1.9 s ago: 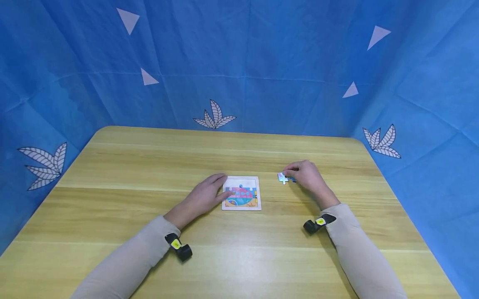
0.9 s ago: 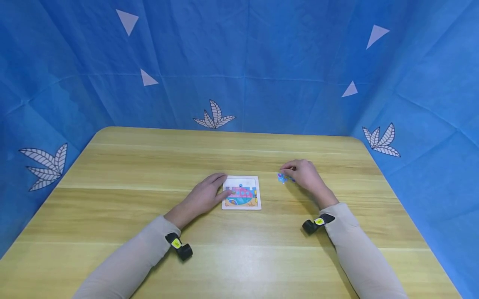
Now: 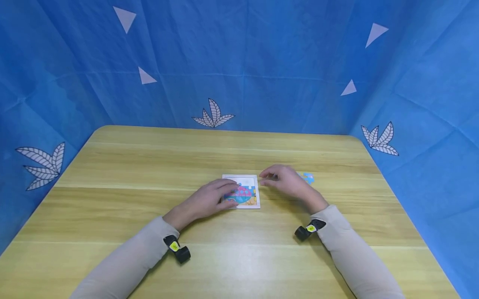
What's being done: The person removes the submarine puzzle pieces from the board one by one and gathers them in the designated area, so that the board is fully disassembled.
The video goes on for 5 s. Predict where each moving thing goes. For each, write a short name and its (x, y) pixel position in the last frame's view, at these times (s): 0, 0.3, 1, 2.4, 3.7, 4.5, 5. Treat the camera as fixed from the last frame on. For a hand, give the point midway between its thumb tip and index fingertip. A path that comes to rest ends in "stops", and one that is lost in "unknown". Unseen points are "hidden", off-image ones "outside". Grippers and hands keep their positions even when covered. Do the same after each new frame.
pink and blue submarine tail puzzle piece: (251, 191) (251, 191) (251, 191) (250, 191) (251, 186) (270, 183) (287, 185)
right hand: (261, 180) (256, 186) (249, 189) (249, 187) (253, 181) (272, 179) (288, 179)

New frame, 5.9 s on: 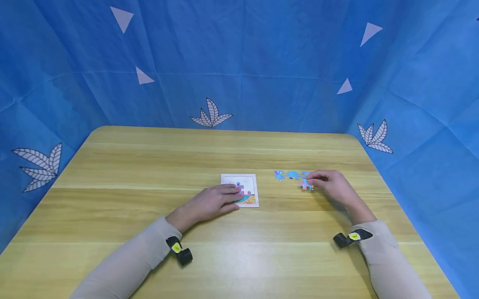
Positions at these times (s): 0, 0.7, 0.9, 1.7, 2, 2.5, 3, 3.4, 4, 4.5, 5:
right hand: (307, 179) (312, 182) (311, 182) (310, 182) (310, 180) (302, 179) (282, 178) (261, 179) (243, 182) (239, 184) (238, 186)

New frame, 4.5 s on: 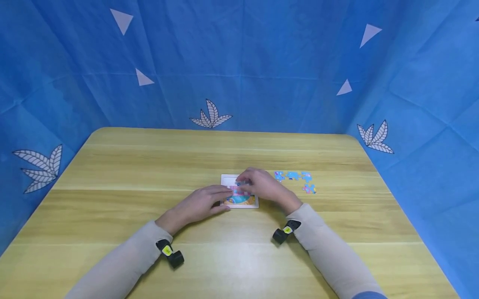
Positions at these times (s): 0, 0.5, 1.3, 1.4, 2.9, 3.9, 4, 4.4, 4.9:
pink submarine body puzzle piece: (239, 190) (240, 189) (239, 189) (239, 190) (246, 182) (278, 179) (280, 179) (291, 180) (295, 186)
right hand: (238, 184) (238, 186) (239, 185) (239, 184) (247, 177) (278, 172) (281, 172) (291, 172) (295, 177)

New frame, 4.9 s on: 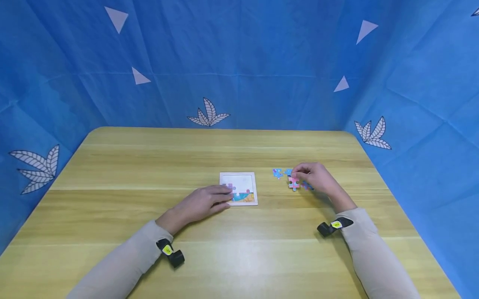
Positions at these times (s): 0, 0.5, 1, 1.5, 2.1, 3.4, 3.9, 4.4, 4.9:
right hand: (293, 174) (293, 176) (292, 176) (293, 176) (283, 175) (234, 184) (230, 187) stops

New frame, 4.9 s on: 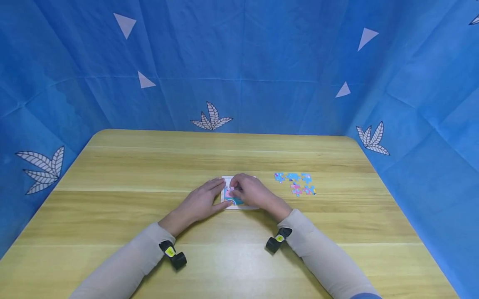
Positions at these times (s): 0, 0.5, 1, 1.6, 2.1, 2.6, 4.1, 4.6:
blue and pink submarine nose puzzle piece: (229, 192) (229, 191) (228, 191) (229, 192) (231, 188) (243, 183) (279, 183) (282, 186)
right hand: (232, 189) (233, 188) (232, 187) (232, 189) (235, 184) (245, 180) (282, 178) (284, 181)

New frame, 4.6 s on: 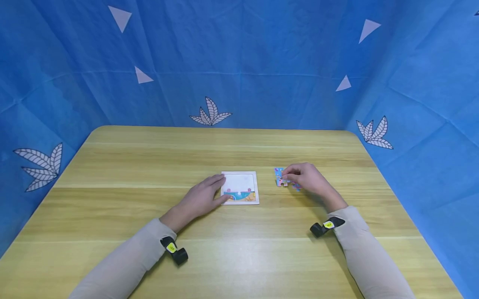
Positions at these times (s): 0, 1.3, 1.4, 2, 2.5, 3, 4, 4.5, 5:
left hand: (229, 187) (229, 187) (229, 187) (230, 186) (234, 193) (242, 202) stops
right hand: (284, 176) (283, 179) (282, 179) (273, 181) (261, 184) (252, 190) (250, 196) (251, 190) (252, 186)

